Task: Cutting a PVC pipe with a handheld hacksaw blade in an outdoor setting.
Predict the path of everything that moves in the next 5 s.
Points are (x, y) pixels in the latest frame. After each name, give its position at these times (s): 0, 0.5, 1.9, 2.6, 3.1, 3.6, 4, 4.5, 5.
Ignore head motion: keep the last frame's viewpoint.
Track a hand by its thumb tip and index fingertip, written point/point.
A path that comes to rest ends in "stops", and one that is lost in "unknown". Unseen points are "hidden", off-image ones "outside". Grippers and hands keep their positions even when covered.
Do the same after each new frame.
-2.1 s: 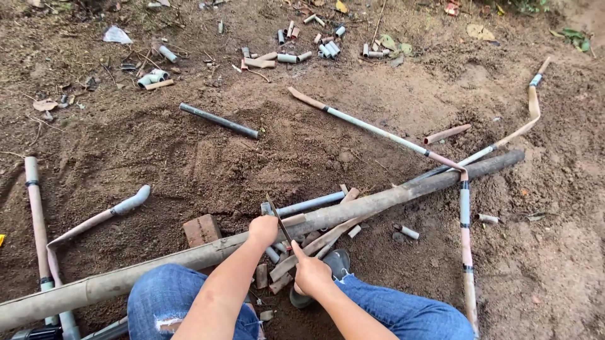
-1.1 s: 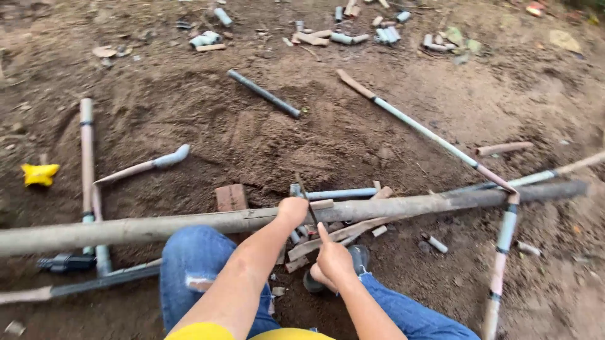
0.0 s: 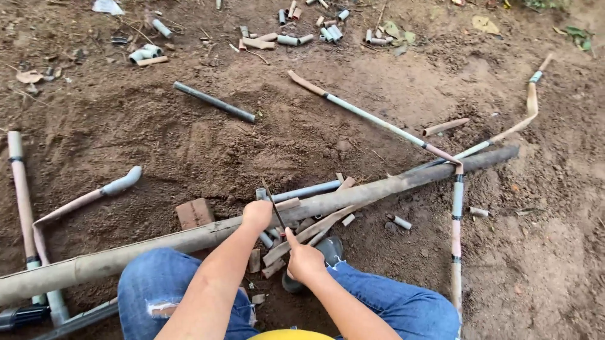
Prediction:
hacksaw blade: (275, 208) (276, 212) (280, 217) (285, 223) (280, 213) (278, 211) (278, 213) (277, 217) (273, 212)
right hand: (298, 260)/(291, 229) (296, 260)/(291, 231) (299, 265)/(296, 238) (301, 267)/(300, 238) (301, 257)/(296, 230) (296, 247)/(291, 225) (296, 250)/(291, 228) (295, 255)/(292, 231) (293, 250)/(288, 226)

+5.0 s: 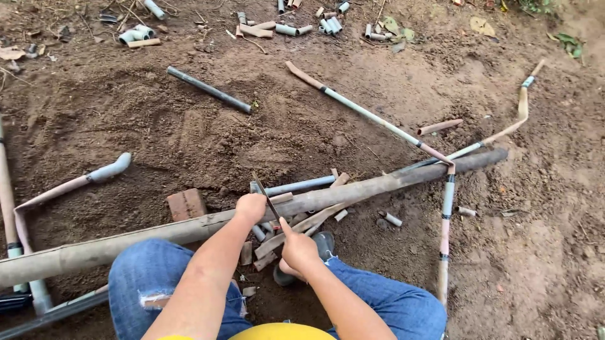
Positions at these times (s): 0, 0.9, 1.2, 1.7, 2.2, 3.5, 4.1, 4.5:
hacksaw blade: (270, 203) (271, 207) (270, 208) (271, 210) (272, 211) (272, 212) (273, 206) (275, 174)
short flattened pinkish PVC pipe: (274, 200) (273, 199) (274, 203) (274, 203) (273, 204) (273, 201) (270, 189) (267, 144)
left hand: (259, 204)/(258, 209) (260, 210)/(258, 212) (258, 210)/(257, 213) (258, 209)/(256, 211) (258, 208)/(257, 210) (259, 207)/(260, 208) (257, 201)/(254, 202) (256, 158)/(248, 159)
right hand: (289, 241)/(285, 218) (292, 252)/(289, 224) (290, 253)/(282, 224) (289, 253)/(286, 226) (290, 252)/(284, 226) (291, 255)/(288, 228) (293, 255)/(291, 226) (290, 229)/(293, 200)

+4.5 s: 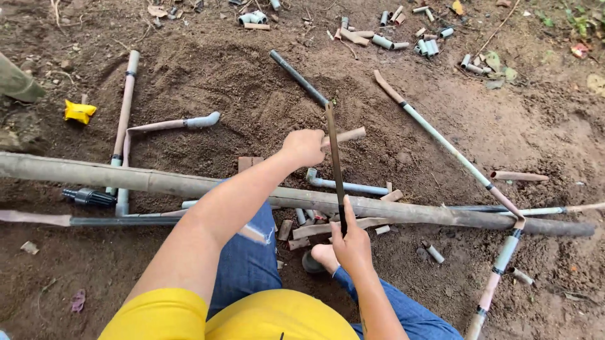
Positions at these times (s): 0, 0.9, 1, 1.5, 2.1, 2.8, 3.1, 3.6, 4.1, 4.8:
hacksaw blade: (337, 168) (322, 160) (321, 160) (319, 163) (319, 160) (317, 163) (317, 163) (315, 167) stops
short flattened pinkish PVC pipe: (336, 139) (319, 136) (318, 136) (316, 141) (318, 140) (312, 136) (309, 128) (309, 129) (307, 129) (304, 133)
left hand: (322, 149)/(314, 148) (300, 144)/(297, 138) (300, 145)/(297, 139) (299, 146)/(292, 145) (301, 150)/(291, 153) (299, 145)/(287, 149) (296, 142)/(286, 146) (295, 144)/(284, 149) (296, 147)/(285, 150) (292, 142)/(280, 146)
right hand: (335, 224)/(346, 198) (332, 222)/(334, 196) (333, 222)/(334, 195) (331, 224)/(331, 197) (333, 222)/(332, 195) (335, 223)/(334, 195) (336, 225)/(335, 197) (329, 227)/(332, 200) stops

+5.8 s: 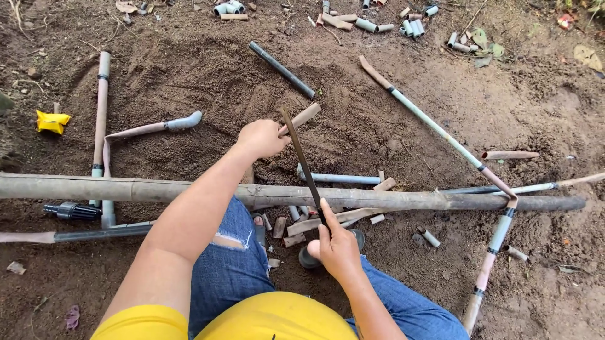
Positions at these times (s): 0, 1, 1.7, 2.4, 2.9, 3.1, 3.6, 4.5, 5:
hacksaw blade: (303, 165) (320, 153) (300, 136) (299, 143) (299, 145) (304, 146) (304, 160) (311, 133) (314, 154)
short flattened pinkish PVC pipe: (294, 123) (304, 121) (310, 128) (306, 134) (307, 146) (314, 146) (309, 160) (328, 134) (328, 132)
left hand: (285, 139)/(275, 143) (290, 136)/(285, 127) (291, 135)/(283, 134) (289, 143)/(280, 143) (291, 151)/(282, 151) (296, 157)/(287, 158) (291, 164)/(282, 163) (304, 128)/(304, 140) (302, 117)/(295, 125)
right hand: (325, 226)/(322, 199) (329, 222)/(335, 194) (320, 205)/(317, 176) (321, 204)/(315, 176) (320, 203)/(315, 177) (321, 200)/(318, 175) (314, 213)/(316, 185) (322, 200)/(324, 179) (324, 206)/(323, 185)

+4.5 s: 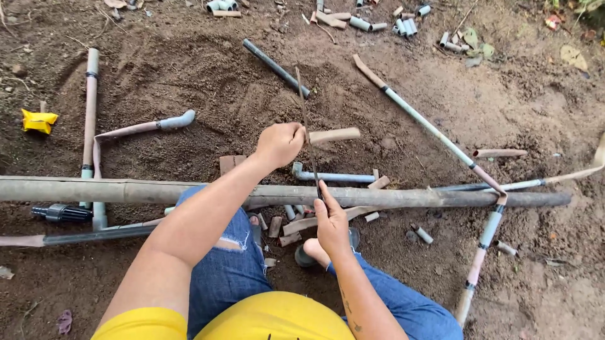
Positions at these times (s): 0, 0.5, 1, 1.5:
hacksaw blade: (307, 135) (311, 155) (299, 145) (298, 146)
short flattened pinkish PVC pipe: (324, 136) (324, 134) (306, 106) (306, 108)
left hand: (300, 129)/(300, 142) (299, 119)/(291, 126) (280, 100)/(273, 113) (281, 103)/(274, 113)
right hand: (318, 200)/(321, 180) (321, 207)/(319, 186) (321, 216)/(317, 197) (320, 217)/(317, 198)

